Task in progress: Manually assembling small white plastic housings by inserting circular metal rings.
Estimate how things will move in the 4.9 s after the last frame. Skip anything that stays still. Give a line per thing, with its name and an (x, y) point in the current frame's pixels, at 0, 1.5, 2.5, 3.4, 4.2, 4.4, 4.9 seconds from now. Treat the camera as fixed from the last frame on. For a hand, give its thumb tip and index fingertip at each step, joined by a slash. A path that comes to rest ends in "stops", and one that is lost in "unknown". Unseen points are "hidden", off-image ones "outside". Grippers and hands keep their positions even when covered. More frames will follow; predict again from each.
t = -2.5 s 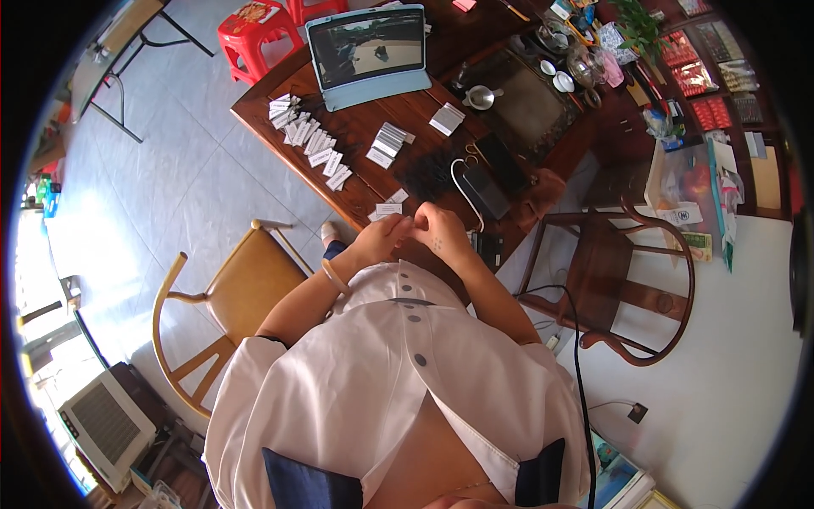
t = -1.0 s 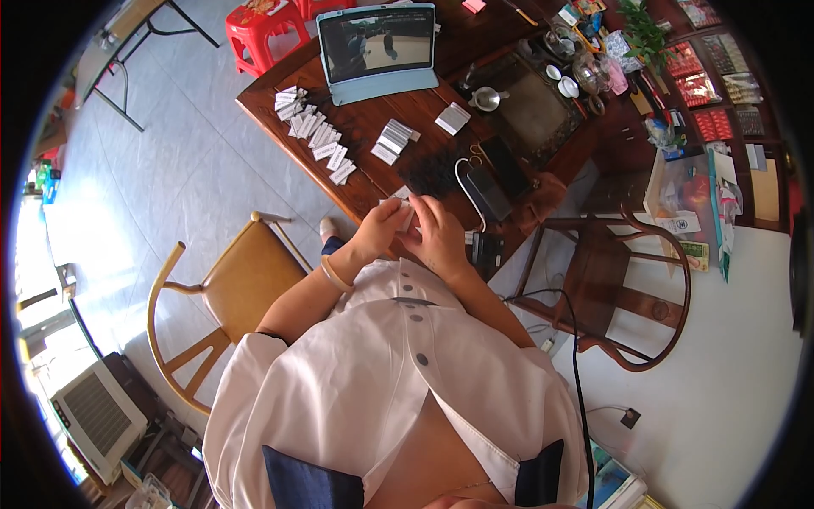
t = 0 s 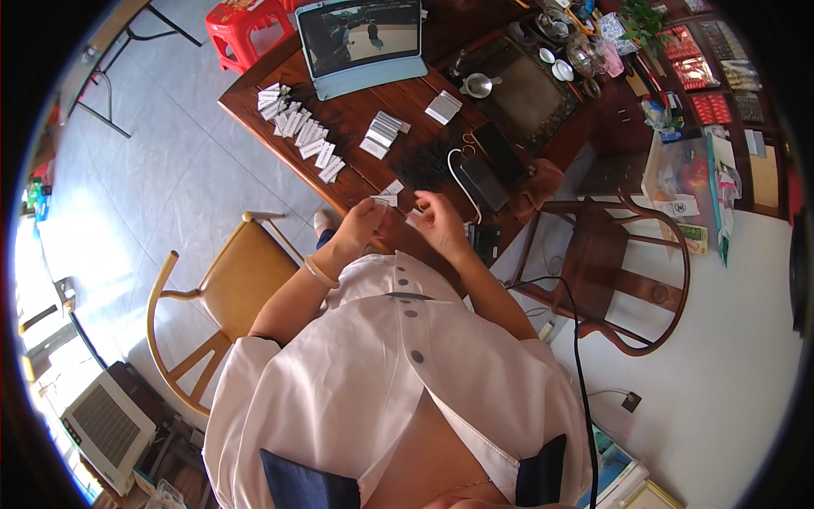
small white rectangular tag: (383, 201) (365, 193) (375, 198) (386, 195) (385, 202) (385, 203) (393, 201)
left hand: (383, 206)/(390, 211) (385, 199)/(374, 194) (393, 208)/(382, 204) (389, 205)/(387, 201) (380, 208)/(382, 188) (381, 210)/(383, 190) (396, 219)/(396, 209)
right hand: (412, 217)/(421, 195) (427, 200)/(430, 194) (397, 217)/(399, 202) (397, 199)/(404, 198) (390, 203)/(394, 203) (387, 205)/(390, 208) (405, 200)/(401, 197)

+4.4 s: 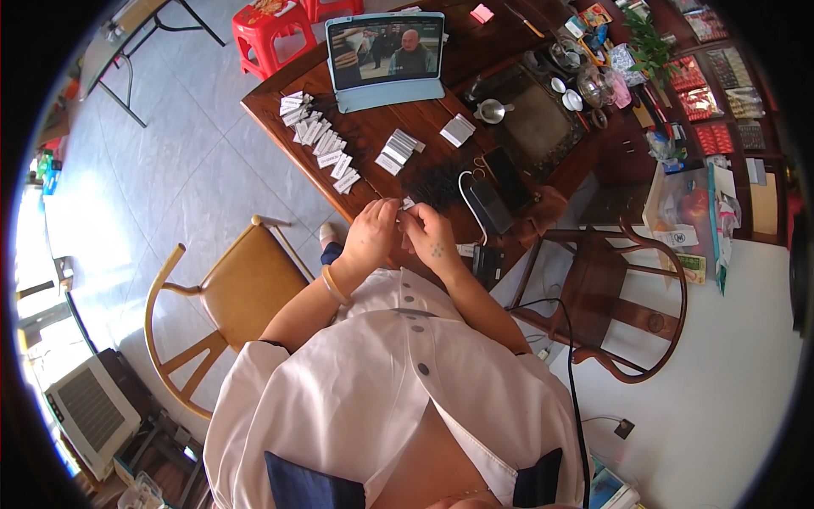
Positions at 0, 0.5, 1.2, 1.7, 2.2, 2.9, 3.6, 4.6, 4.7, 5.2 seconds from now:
small white rectangular tag: (398, 216) (406, 215) (409, 224) (407, 224) (406, 225) (418, 228) (411, 222) (414, 224) (413, 227) (406, 230)
left hand: (394, 223)/(397, 204) (408, 232)/(408, 224) (406, 229)/(413, 226) (405, 227)/(410, 221) (406, 231)/(405, 223) (414, 235)/(416, 224) (406, 228)/(407, 216) (410, 230)/(408, 221) (412, 233)/(410, 223) (413, 231)/(413, 216)
right hand: (400, 219)/(402, 222) (418, 215)/(414, 212) (422, 216)/(421, 209) (423, 222)/(421, 213) (421, 224)/(420, 214) (429, 217)/(431, 204) (431, 205)/(416, 211) (426, 216)/(419, 220) (426, 214)/(420, 217) (422, 225)/(426, 220)

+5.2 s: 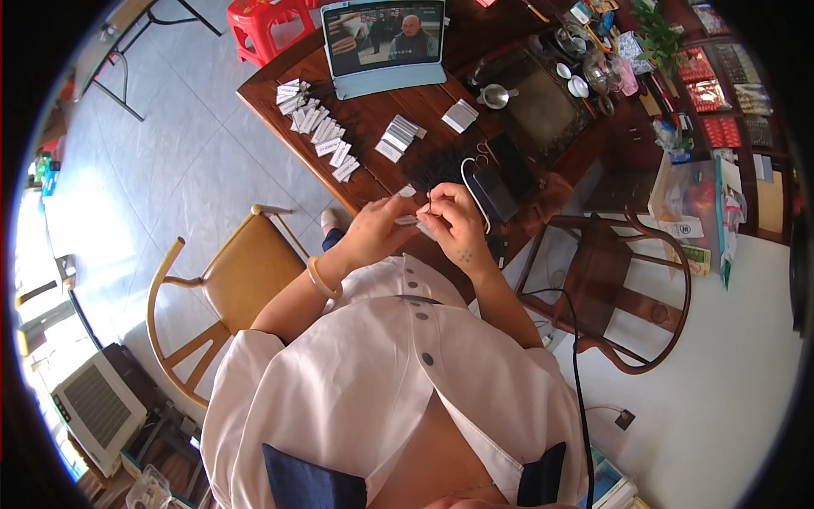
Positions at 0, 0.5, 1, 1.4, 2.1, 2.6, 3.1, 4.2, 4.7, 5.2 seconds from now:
small white rectangular tag: (407, 220) (410, 222) (414, 224) (425, 220) (419, 216) (417, 220) (415, 224) (400, 205) (365, 175) (358, 177)
small white rectangular tag: hidden hidden hidden hidden hidden hidden hidden hidden (391, 207) (405, 215)
left hand: (414, 221)/(414, 206) (411, 224)/(415, 217) (410, 213)/(413, 210) (417, 220)/(420, 223) (414, 206)/(422, 205) (417, 208)/(421, 209) (416, 206)/(422, 210) (391, 208)/(394, 208) (374, 178)/(374, 163) (406, 227)/(405, 219)
right hand: (423, 215)/(427, 210) (437, 207)/(440, 203) (419, 225)/(422, 218) (425, 228)/(432, 216) (428, 209)/(431, 204) (443, 195)/(444, 192) (438, 198)/(431, 190) (417, 190)/(412, 190) (406, 211)/(410, 199) (416, 215)/(417, 208)

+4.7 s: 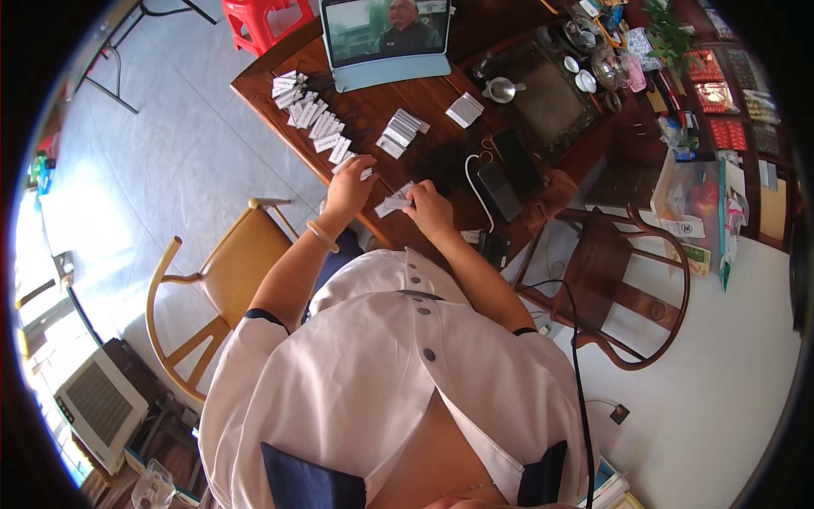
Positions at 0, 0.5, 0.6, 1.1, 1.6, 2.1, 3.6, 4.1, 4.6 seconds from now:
small white rectangular tag: (392, 205) (407, 214) (410, 216) (384, 200) (384, 196) (399, 220) (404, 201) stops
thin white backing card: hidden hidden (428, 226) (430, 225) (428, 223) (411, 245) hidden hidden hidden
left hand: (374, 175)/(374, 160) (408, 226)/(407, 218) (406, 224)/(406, 220) (385, 202)/(389, 205) (384, 200)/(389, 201) (406, 231)/(406, 220) (407, 206)/(417, 203) (412, 210)/(423, 215) (406, 208)/(415, 215)
right hand: (407, 208)/(412, 197) (418, 216)/(420, 209) (430, 217)/(433, 209) (432, 235)/(442, 222) (431, 229)/(434, 221) (418, 242)/(422, 227) (407, 231)/(415, 190) (406, 233)/(411, 197) (408, 237)/(418, 194)

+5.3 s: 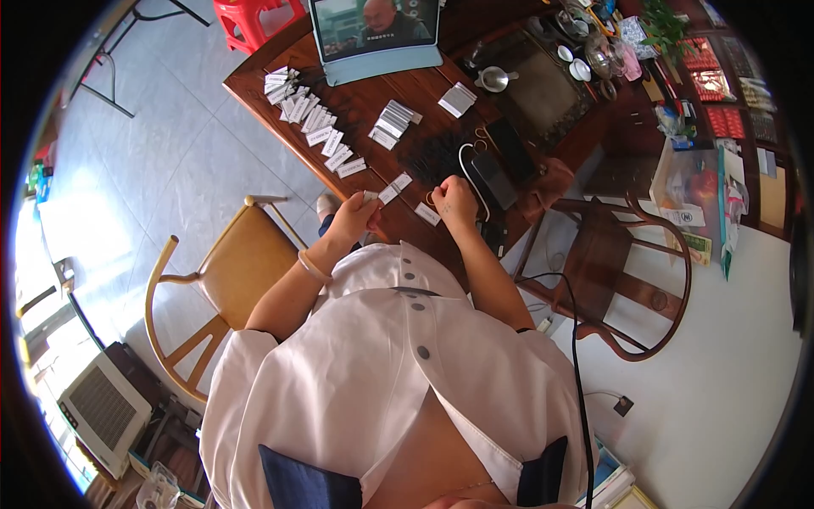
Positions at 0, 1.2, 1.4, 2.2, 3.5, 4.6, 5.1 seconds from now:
small white rectangular tag: (370, 197) (366, 177) (371, 183) (385, 180) (401, 181) stops
left hand: (377, 200)/(381, 205) (392, 190)/(380, 186) (394, 197)/(381, 190) (404, 189)/(397, 188) (394, 200)/(400, 180) stops
right hand: (437, 189)/(444, 188) (431, 218)/(436, 213) (430, 212)/(432, 203) (417, 197)/(424, 194) (405, 190)/(411, 186) stops

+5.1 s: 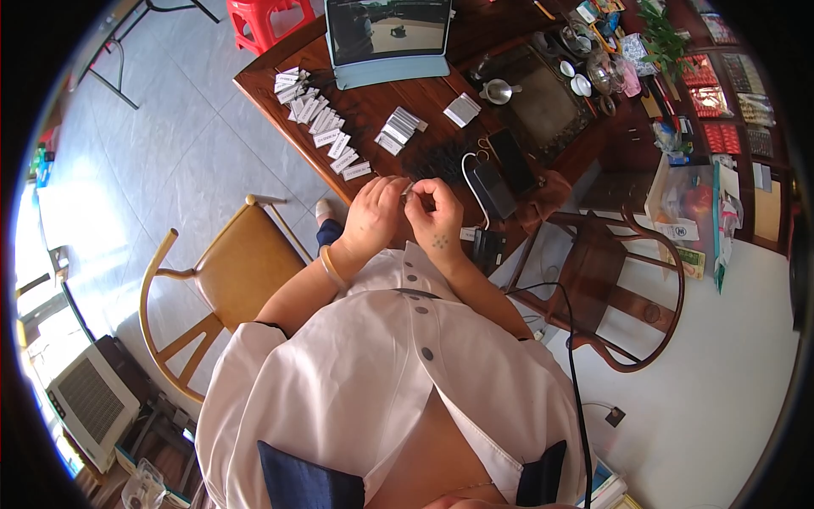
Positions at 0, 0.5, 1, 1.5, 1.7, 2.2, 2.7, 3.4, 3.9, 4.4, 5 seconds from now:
small white rectangular tag: (408, 188) (402, 189) (402, 190) (405, 194) (404, 191) (406, 186) (412, 205) (412, 204) (408, 206) stops
left hand: (400, 200)/(405, 181) (403, 198)/(408, 188) (403, 199)/(408, 188) (402, 206)/(411, 184) (398, 200)/(409, 178) (393, 197)/(405, 176) (406, 212)/(419, 216) (407, 206)/(416, 199) (407, 210)/(411, 208) (408, 213)/(412, 214) (411, 215)/(414, 217)
right hand: (408, 194)/(415, 191) (410, 194)/(416, 193) (410, 195)/(417, 194) (412, 195)/(417, 193) (410, 191)/(415, 190) (404, 198)/(412, 196) (421, 190)/(416, 190) (423, 206)/(421, 194) stops

